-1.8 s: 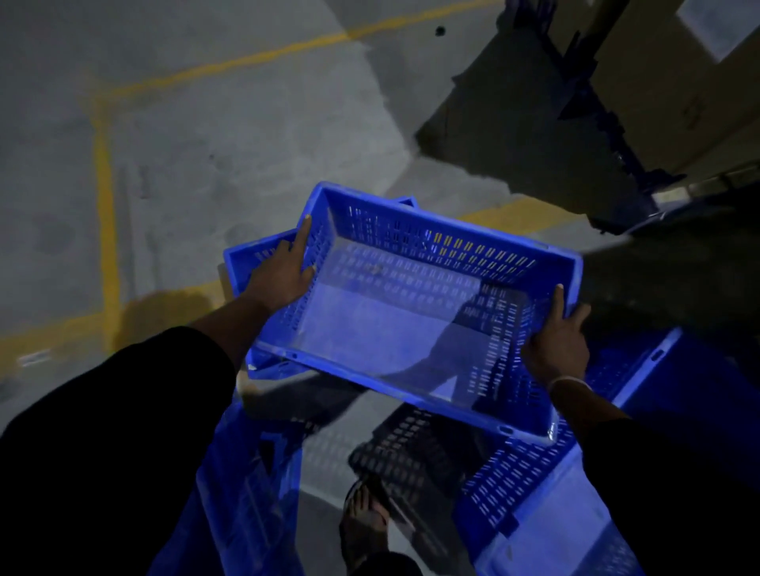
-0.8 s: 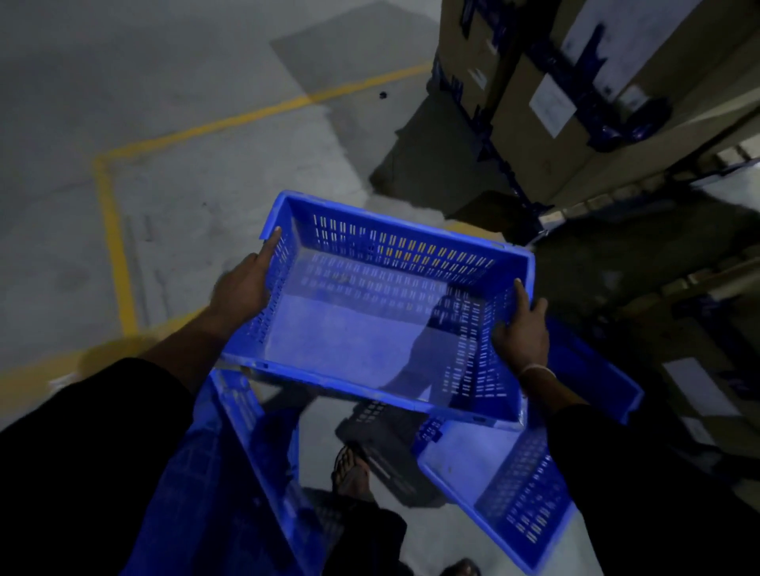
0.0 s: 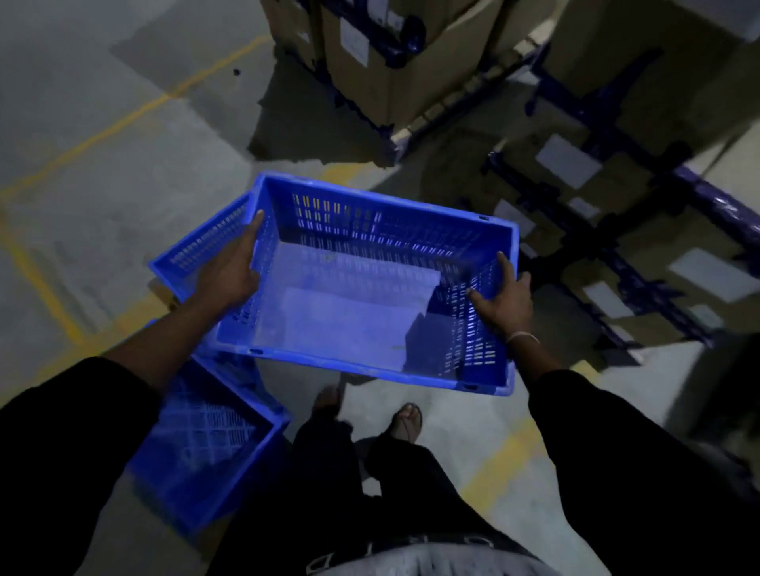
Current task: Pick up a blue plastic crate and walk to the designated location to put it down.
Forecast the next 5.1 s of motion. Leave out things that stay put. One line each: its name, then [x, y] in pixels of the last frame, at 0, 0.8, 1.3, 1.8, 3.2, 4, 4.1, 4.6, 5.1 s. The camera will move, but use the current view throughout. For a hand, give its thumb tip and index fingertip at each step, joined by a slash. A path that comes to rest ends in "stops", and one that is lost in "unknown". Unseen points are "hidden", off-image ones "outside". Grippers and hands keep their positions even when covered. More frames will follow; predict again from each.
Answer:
blue slotted plastic crate: [370, 287] [563, 496] outside outside outside outside outside outside outside
left hand: [252, 274]/[260, 211] [509, 375]/[595, 352] outside outside unknown
right hand: [469, 293]/[500, 259] outside outside outside unknown

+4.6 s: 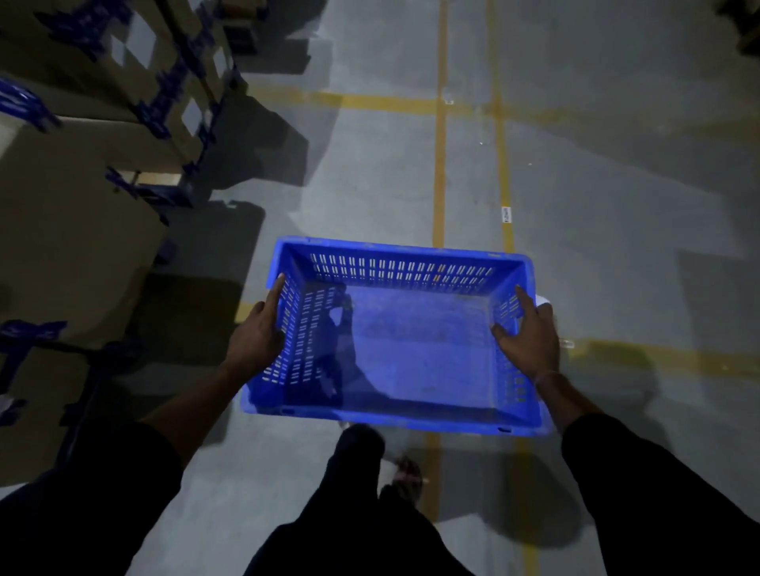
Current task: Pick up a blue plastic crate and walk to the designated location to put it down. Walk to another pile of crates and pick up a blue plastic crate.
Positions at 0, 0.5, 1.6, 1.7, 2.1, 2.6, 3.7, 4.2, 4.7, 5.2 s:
blue slotted plastic crate: [400, 336] [395, 295] [396, 294] [396, 293] [384, 302] [384, 302] [384, 302] [384, 302] hidden hidden
left hand: [291, 331]/[278, 275] [325, 281]/[321, 245] [347, 286]/[341, 263] [346, 289]/[341, 263] [354, 267]/[339, 245] [304, 239]/[277, 223] outside outside outside unknown
right hand: [494, 328]/[520, 290] [454, 285]/[469, 256] [439, 296]/[451, 270] [437, 296]/[450, 270] [423, 271]/[441, 254] [397, 213]/[421, 192] [228, 419]/[208, 363] outside outside unknown

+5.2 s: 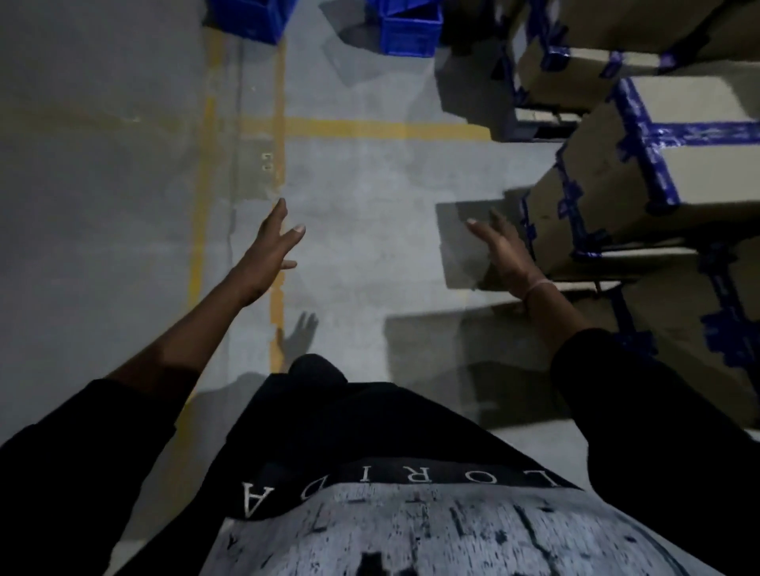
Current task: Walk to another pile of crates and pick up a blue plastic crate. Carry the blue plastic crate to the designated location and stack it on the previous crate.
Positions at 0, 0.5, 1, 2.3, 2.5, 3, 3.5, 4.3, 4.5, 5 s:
blue plastic crate with chipped rim: [401, 5] [401, 5] [401, 5] [401, 5] [401, 5] [401, 5] outside outside outside outside
left hand: [301, 227]/[283, 199] [270, 65]/[256, 50] outside outside outside outside outside outside outside outside
right hand: [468, 218]/[486, 211] [399, 59]/[420, 67] outside outside outside outside outside outside outside outside

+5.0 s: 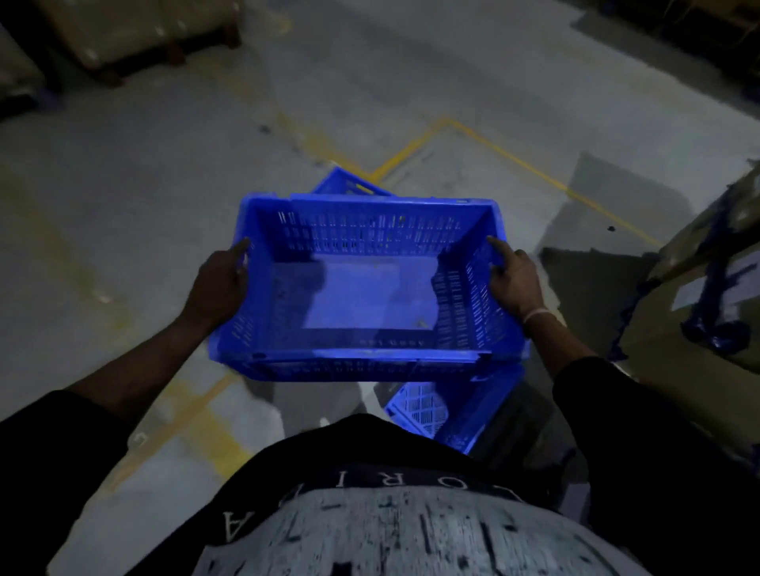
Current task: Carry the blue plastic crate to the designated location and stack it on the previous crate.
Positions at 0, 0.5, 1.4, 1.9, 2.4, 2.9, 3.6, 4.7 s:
blue plastic crate with chipped rim: [369, 289] [264, 306] outside outside outside outside hidden hidden
left hand: [240, 269]/[238, 241] [105, 362]/[86, 324] outside outside outside unknown
right hand: [495, 267]/[494, 240] [383, 229]/[367, 203] outside outside outside outside unknown

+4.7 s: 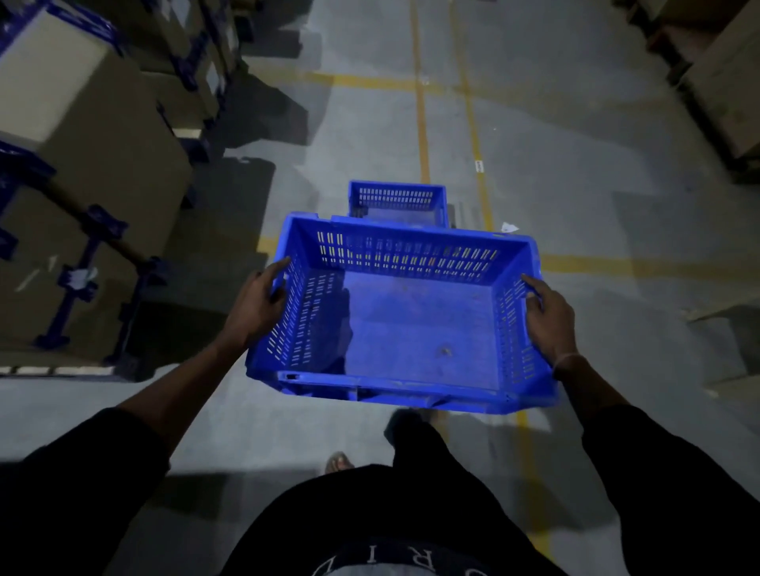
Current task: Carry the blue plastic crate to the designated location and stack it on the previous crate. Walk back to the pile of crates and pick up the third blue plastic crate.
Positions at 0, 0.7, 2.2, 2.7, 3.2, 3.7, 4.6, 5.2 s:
blue plastic crate with chipped rim: [404, 312] [418, 202] [403, 197] stops
left hand: [290, 292]/[288, 256] [346, 155]/[342, 135] [358, 173]/[370, 156] [352, 174]/[352, 162] [349, 177]/[348, 160] [365, 184]/[352, 170] [349, 121]/[325, 109] [353, 119]/[313, 121]
right hand: [533, 299]/[525, 280] [512, 167]/[507, 156] [457, 177]/[458, 174] [456, 174]/[458, 169] [453, 179]/[461, 169] [442, 193]/[457, 179] [406, 98]/[419, 96] [395, 75]/[389, 64]

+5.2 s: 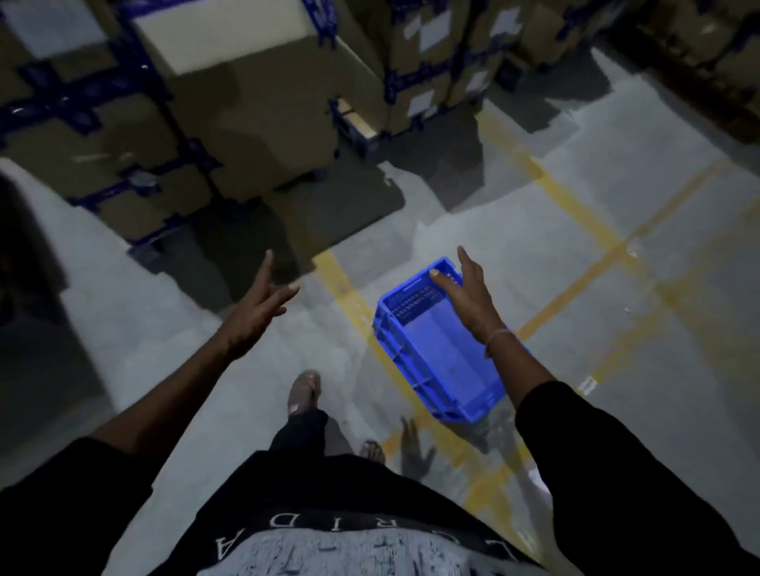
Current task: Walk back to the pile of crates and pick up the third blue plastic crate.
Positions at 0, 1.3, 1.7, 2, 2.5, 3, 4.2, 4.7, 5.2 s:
left hand: [299, 286]/[273, 248] outside unknown
right hand: [434, 272]/[459, 250] outside outside unknown

